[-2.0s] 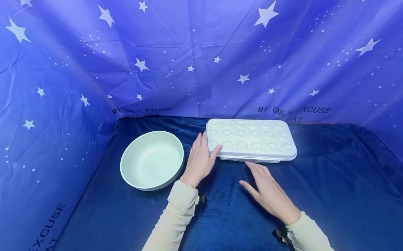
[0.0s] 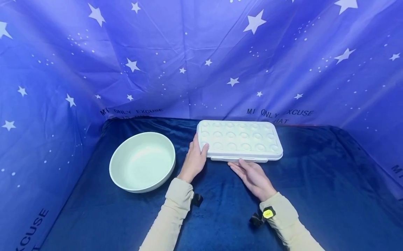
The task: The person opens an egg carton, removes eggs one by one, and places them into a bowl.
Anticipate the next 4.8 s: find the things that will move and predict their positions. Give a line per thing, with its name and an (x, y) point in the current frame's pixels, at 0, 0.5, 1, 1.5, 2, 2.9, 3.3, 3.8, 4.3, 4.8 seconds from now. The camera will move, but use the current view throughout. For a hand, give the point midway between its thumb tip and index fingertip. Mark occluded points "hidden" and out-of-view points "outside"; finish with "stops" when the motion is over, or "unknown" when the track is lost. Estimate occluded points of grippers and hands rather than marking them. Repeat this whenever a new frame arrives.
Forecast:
white plastic egg carton lid: (239, 139) (239, 139) (240, 139) (240, 138) (240, 137) (242, 132) (242, 127) (243, 124) (243, 113) (241, 106)
right hand: (243, 160) (244, 161) (247, 161) (246, 161) (247, 162) (249, 148) (251, 141) (251, 134) (252, 116) (248, 95)

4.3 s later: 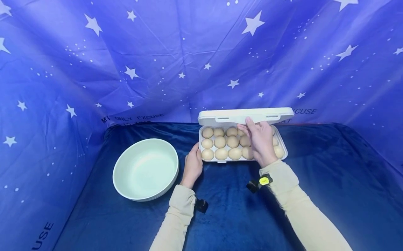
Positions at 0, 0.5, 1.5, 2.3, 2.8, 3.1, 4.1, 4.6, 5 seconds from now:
white plastic egg carton lid: (246, 116) (242, 108) (240, 106) stops
left hand: (205, 146) (205, 148) (204, 148) (205, 148) (204, 148) (202, 146) (169, 141) (136, 149) (125, 153)
right hand: (254, 119) (250, 97) (246, 89) (246, 113) (236, 138) (231, 141) (220, 147) (218, 149) (218, 150)

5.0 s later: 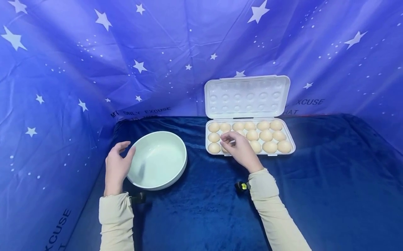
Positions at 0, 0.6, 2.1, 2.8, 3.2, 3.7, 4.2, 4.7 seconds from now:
light brown egg: (214, 149) (214, 149) (204, 140) (179, 145) (174, 155) (171, 159) (171, 163) (168, 169)
left hand: (135, 145) (133, 152) stops
right hand: (226, 141) (219, 142) (204, 138) (179, 146) (173, 157) (171, 161) (174, 163) (172, 160)

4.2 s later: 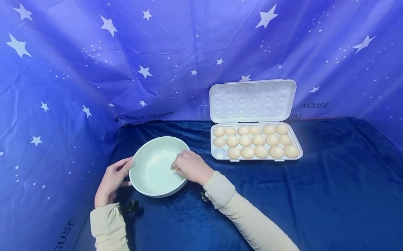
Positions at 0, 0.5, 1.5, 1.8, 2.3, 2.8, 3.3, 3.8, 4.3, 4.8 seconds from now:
light brown egg: (219, 142) (219, 142) hidden hidden (218, 142) (219, 140) (216, 138) (204, 140) (192, 146) (182, 161)
right hand: (179, 169) (178, 166) (209, 143) (217, 140) (223, 141) (222, 139) (217, 138) (204, 141) (190, 147) (182, 162)

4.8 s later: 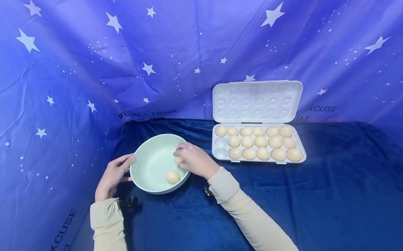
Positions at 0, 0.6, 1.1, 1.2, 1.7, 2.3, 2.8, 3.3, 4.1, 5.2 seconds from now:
light brown egg: (179, 159) (179, 161) (182, 162) (183, 162) (167, 150) stops
light brown egg: (221, 131) (221, 131) (221, 131) (221, 131) (221, 131) (220, 131) (220, 131) (220, 131) (219, 131) (211, 127)
right hand: (182, 160) (183, 160) (184, 160) (184, 160) (186, 149) (210, 133) (224, 129) (227, 130) (225, 130) (215, 127)

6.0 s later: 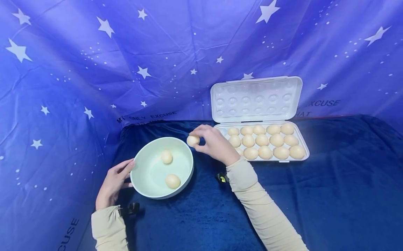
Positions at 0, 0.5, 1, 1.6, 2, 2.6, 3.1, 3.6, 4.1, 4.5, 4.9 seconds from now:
light brown egg: (193, 141) (187, 145) (182, 153) (178, 162) (178, 164) (171, 170) stops
right hand: (197, 141) (190, 146) (186, 154) (184, 163) (182, 164) (181, 163) (190, 156) (210, 144) (226, 138) (234, 139) (237, 140)

